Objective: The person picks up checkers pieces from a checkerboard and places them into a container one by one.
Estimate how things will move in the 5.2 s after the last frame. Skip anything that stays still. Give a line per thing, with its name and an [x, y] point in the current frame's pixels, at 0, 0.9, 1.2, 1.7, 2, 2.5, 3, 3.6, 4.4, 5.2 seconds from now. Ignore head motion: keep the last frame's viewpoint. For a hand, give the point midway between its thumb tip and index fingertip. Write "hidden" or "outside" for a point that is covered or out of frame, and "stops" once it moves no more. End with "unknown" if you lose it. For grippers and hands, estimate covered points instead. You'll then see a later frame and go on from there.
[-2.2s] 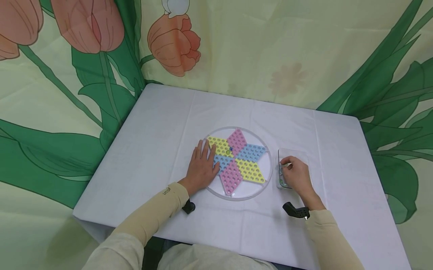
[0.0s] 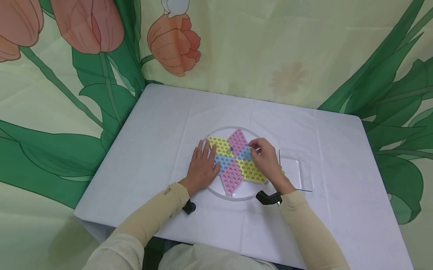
blue glass marble: [231, 149] [231, 149] [231, 149] [233, 149] [233, 148] [233, 148] [235, 146] [240, 145] [246, 146] [253, 146]
right hand: [253, 147] [241, 149] [237, 148] [234, 148] [233, 148] [234, 148] [236, 147] [241, 146] [248, 145] [255, 146]

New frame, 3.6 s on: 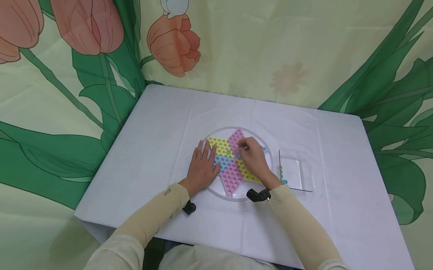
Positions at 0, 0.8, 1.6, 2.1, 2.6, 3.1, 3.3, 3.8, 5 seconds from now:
blue glass marble: [239, 146] [246, 146] [253, 146] [260, 146] [269, 148] [277, 151] [280, 152] [284, 156] [283, 163]
right hand: [241, 146] [248, 146] [255, 147] [263, 146] [272, 148] [280, 151] [283, 152] [287, 155] [286, 163]

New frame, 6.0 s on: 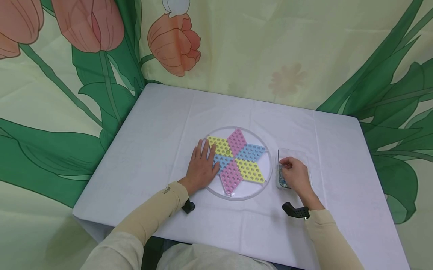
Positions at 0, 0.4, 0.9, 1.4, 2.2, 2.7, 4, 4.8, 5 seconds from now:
right hand: [286, 166] [286, 157] [276, 150] [262, 147] [247, 147] [240, 151] [228, 152] stops

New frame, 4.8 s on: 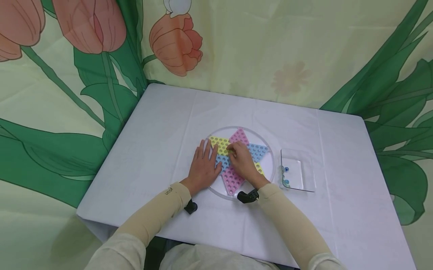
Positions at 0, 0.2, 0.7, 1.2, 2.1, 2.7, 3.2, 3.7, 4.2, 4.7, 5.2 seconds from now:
yellow glass marble: [229, 151] [230, 151] [233, 149] [238, 147] [259, 148] [275, 150] [287, 154] [291, 159] [292, 162] [289, 164] [287, 165]
right hand: [231, 152] [231, 151] [234, 150] [240, 148] [261, 148] [277, 150] [289, 154] [295, 159] [295, 162] [292, 165] [291, 166]

